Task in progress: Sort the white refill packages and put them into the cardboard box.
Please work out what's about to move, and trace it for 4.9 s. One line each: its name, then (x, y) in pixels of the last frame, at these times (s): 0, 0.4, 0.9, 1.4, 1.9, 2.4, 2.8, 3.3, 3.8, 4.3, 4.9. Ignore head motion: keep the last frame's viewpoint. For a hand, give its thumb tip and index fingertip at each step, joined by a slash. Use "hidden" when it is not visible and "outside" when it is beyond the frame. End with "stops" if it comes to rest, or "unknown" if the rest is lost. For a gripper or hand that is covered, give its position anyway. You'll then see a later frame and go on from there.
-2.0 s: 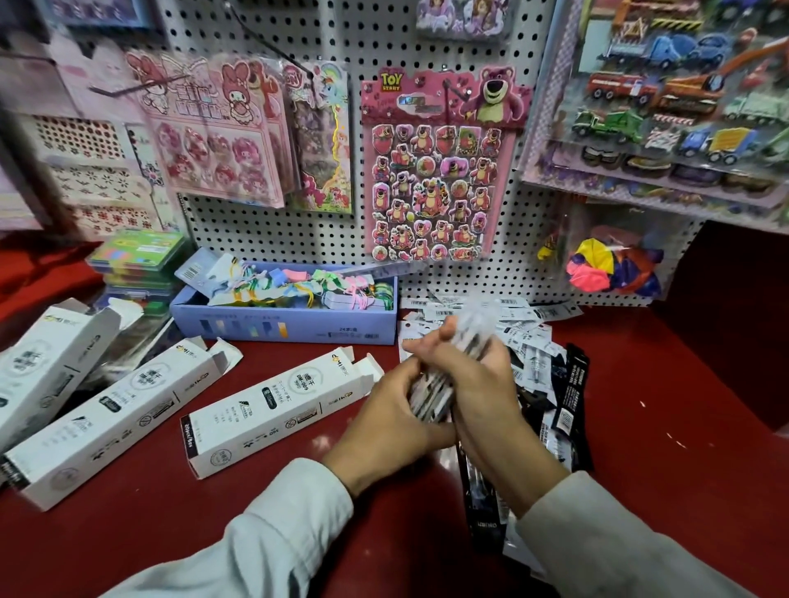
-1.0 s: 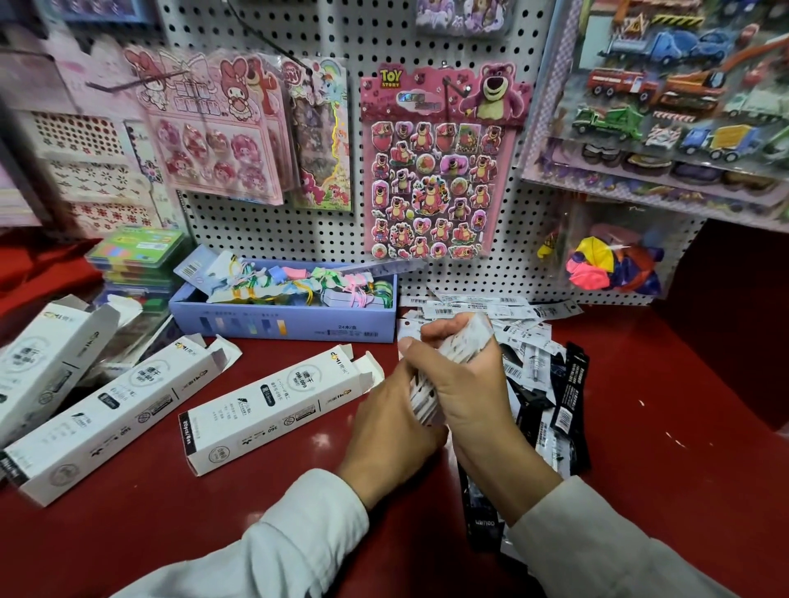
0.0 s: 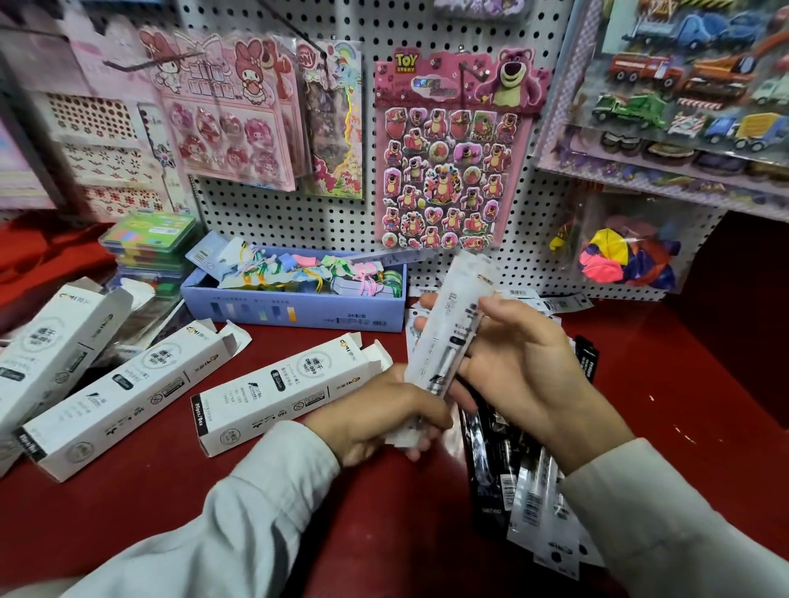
white cardboard refill box: (288, 393) (288, 393) (290, 388) (412, 330) (413, 315) (403, 310) (393, 311) (405, 318) (418, 325) (411, 322) (427, 319)
bunch of white refill packages: (444, 345) (443, 349) (490, 313) (566, 247) (561, 253) (554, 245) (546, 238) (532, 241) (465, 264) (427, 290) (428, 300)
left hand: (451, 426)/(471, 415) (457, 440)/(469, 425) (355, 367)/(358, 333) (408, 365)/(426, 289) (412, 357)/(434, 302) (410, 350)/(417, 312) (407, 341)/(401, 311) (413, 347)/(402, 301) (424, 346)/(408, 303) (423, 349)/(404, 299) (429, 357)/(411, 262)
right hand: (469, 307)/(436, 291) (430, 348)/(420, 347) (478, 304)/(472, 304) (569, 235)/(556, 231) (558, 246)/(549, 234) (544, 241)/(538, 224) (497, 246)/(494, 243) (483, 253)/(482, 267) (429, 279)/(437, 279) (444, 286)/(455, 295) (442, 288)/(441, 295)

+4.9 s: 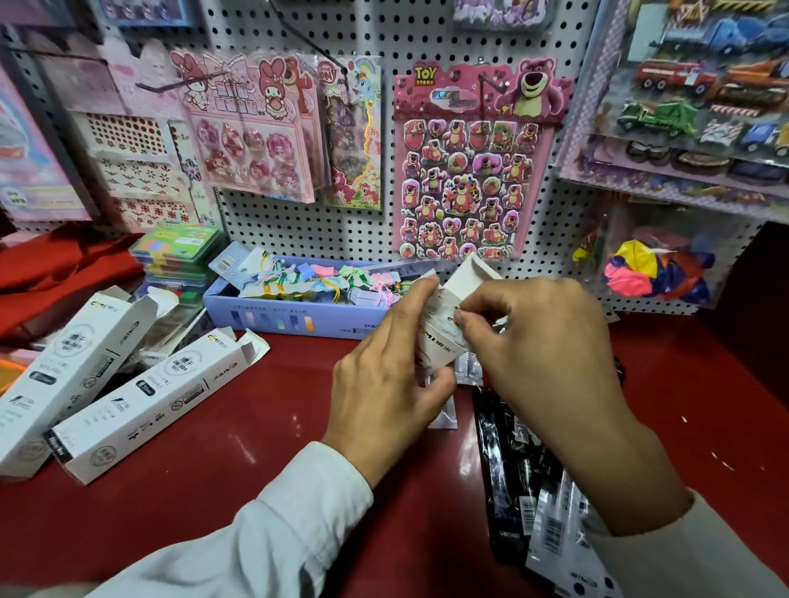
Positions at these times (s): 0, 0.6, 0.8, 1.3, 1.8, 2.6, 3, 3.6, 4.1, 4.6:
white cardboard refill box: (441, 337) (481, 310) (499, 324) (469, 341) (347, 396) (308, 403) stops
bunch of white refill packages: hidden hidden hidden hidden (481, 354) (530, 335) (508, 347) (509, 339) (553, 338) (456, 344)
left hand: (445, 371)/(427, 275) (436, 359)/(429, 284) (442, 366)/(442, 286) (418, 339)/(401, 276) (372, 371)/(366, 318) (454, 422)/(438, 420) (408, 391)/(409, 381) (409, 324)/(416, 276) (402, 332)/(415, 337) (475, 350)/(483, 367)
right hand: (458, 302)/(457, 309) (478, 292)/(476, 276) (484, 295)/(481, 277) (509, 368)/(523, 348) (509, 362)/(494, 342) (552, 340)/(542, 324) (516, 358)/(521, 336) (489, 357)/(475, 356) (509, 313)/(483, 321) (464, 313)/(423, 325)

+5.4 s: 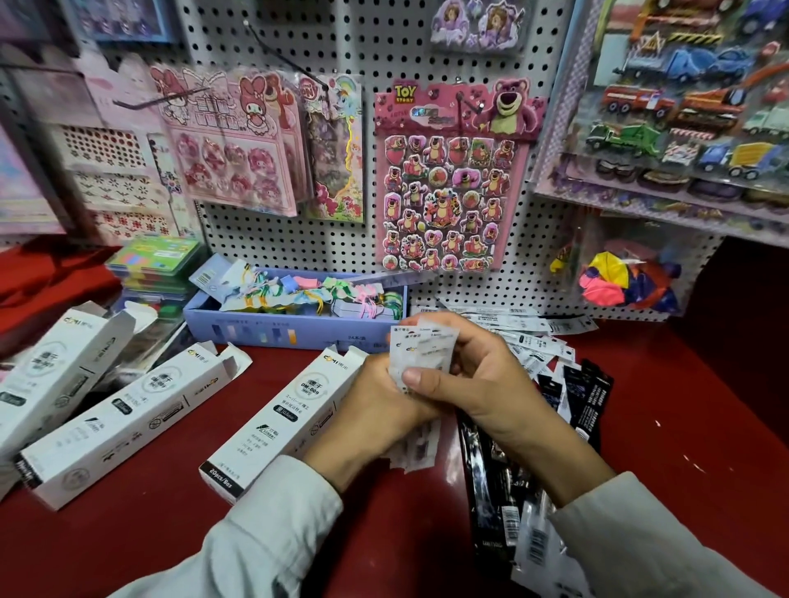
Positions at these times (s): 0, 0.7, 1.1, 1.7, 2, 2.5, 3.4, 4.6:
white cardboard refill box: (286, 422) (286, 422) (324, 399) (386, 317) (389, 317) (393, 323) (395, 323) (415, 331)
bunch of white refill packages: (419, 382) (428, 380) (484, 333) (540, 231) (546, 233) (515, 222) (470, 213) (434, 303)
left hand: (446, 400)/(456, 380) (456, 427)/(445, 414) (357, 399)/(348, 349) (396, 354)/(400, 271) (398, 357)/(399, 304) (402, 357)/(399, 315) (410, 353)/(394, 311) (423, 376)/(396, 274)
right hand: (407, 381)/(405, 331) (425, 358)/(417, 358) (502, 311)/(493, 307) (555, 217)/(574, 201) (554, 219)/(572, 199) (503, 215)/(501, 233) (473, 200)/(485, 211) (427, 300)/(457, 316)

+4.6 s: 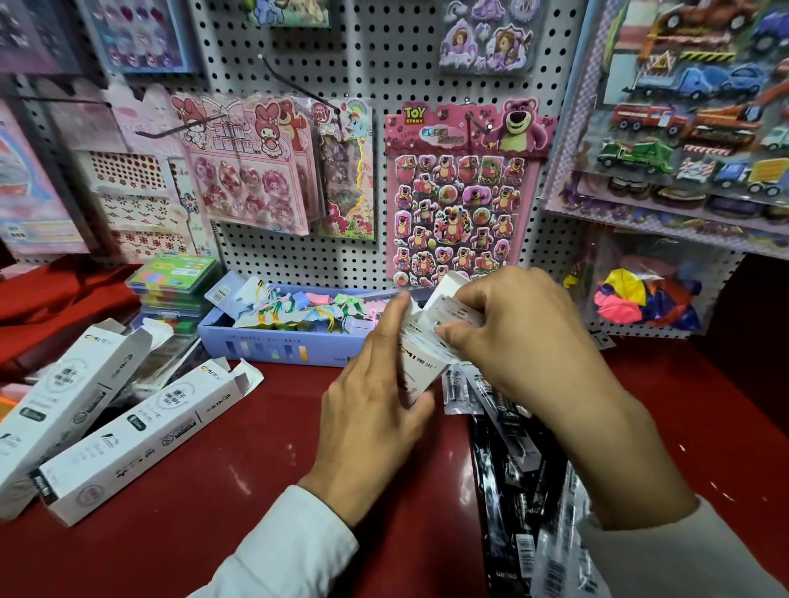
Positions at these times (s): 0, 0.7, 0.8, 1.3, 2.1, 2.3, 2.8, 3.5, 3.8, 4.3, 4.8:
white cardboard refill box: (423, 355) (419, 362) (420, 362) (418, 365) (364, 405) (363, 407) (362, 405) (362, 365) (356, 369) (390, 386) (394, 399)
bunch of white refill packages: (444, 323) (435, 329) (436, 325) (432, 329) (442, 379) (441, 381) (440, 379) hidden hidden hidden hidden
left hand: (433, 396)/(405, 293) (439, 397)/(407, 321) (441, 400)/(411, 328) (436, 403)/(410, 345) (403, 423)/(395, 359) (403, 428)/(394, 370) (407, 424)/(395, 360) (396, 345)/(357, 304) (374, 336)/(324, 278) (421, 380)/(393, 327) (395, 358)/(381, 324)
right hand: (436, 320)/(467, 336) (446, 314)/(460, 325) (450, 309)/(455, 311) (454, 325)/(458, 336) (441, 389)/(449, 387) (437, 395)/(444, 393) (430, 382)/(437, 389) (463, 330)/(460, 325) (417, 344)/(408, 325) (407, 339)/(391, 318) (412, 329)/(397, 314)

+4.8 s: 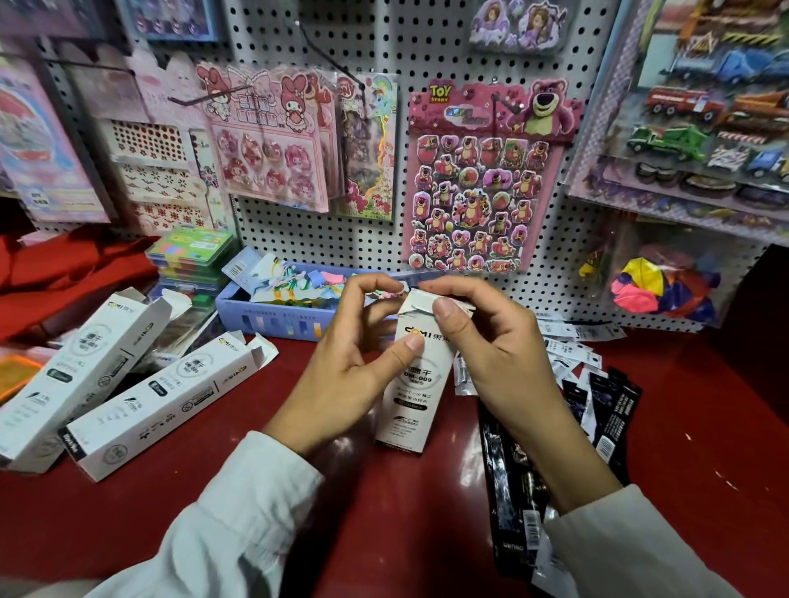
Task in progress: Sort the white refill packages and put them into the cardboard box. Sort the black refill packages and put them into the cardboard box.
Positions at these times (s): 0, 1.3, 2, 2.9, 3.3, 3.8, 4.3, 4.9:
white cardboard refill box: (417, 372) (277, 386) (253, 397) stops
white cardboard refill box: (165, 404) (165, 404) (178, 394) (287, 413) stops
bunch of white refill packages: hidden (523, 330) (523, 330) (523, 330) (495, 318) (507, 308) (530, 299) (524, 333)
left hand: (417, 334)/(404, 300) (295, 372)/(277, 351) (204, 408)/(199, 369) (468, 374)/(456, 358) (476, 349)/(461, 333) (476, 358)/(457, 345) (438, 391)/(429, 382) (440, 348)/(449, 348)
right hand: (435, 307)/(421, 291) (405, 407)/(400, 399) (371, 452)/(361, 426) (562, 365)/(560, 333) (530, 345)/(523, 309) (558, 329)/(554, 310) (556, 354)/(556, 358) (488, 336)/(468, 343)

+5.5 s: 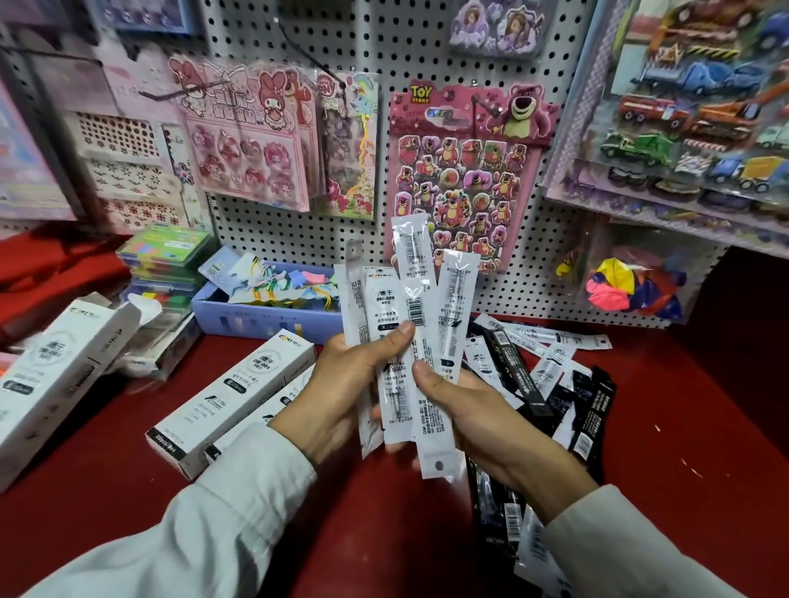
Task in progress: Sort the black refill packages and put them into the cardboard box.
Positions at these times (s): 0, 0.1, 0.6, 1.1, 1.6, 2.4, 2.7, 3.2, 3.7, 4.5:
bunch of white refill packages: (409, 343) (409, 346) (389, 344) (364, 353) (356, 351) (371, 368) (375, 370) (370, 372) (430, 368) (349, 356)
single white refill package: hidden hidden (419, 391) (429, 371) (422, 375) (408, 479) (408, 479) (408, 479) (408, 479) (401, 497)
left hand: (411, 326)/(414, 323) (403, 316)/(417, 325) (407, 338)/(402, 322) (393, 328)/(392, 317) (388, 328)/(381, 314) (391, 332)/(405, 347) (401, 348)/(405, 339) (394, 319)/(421, 341) (455, 412)/(451, 374) (368, 301)/(388, 354)
right hand: (411, 362)/(386, 364) (411, 363)/(393, 360) (411, 364)/(400, 357) (450, 343)/(435, 331) (460, 370)/(459, 323) (419, 405)/(395, 384) (423, 376)/(426, 367) (436, 344)/(441, 349) (436, 365)/(430, 344) (407, 484)/(377, 469)

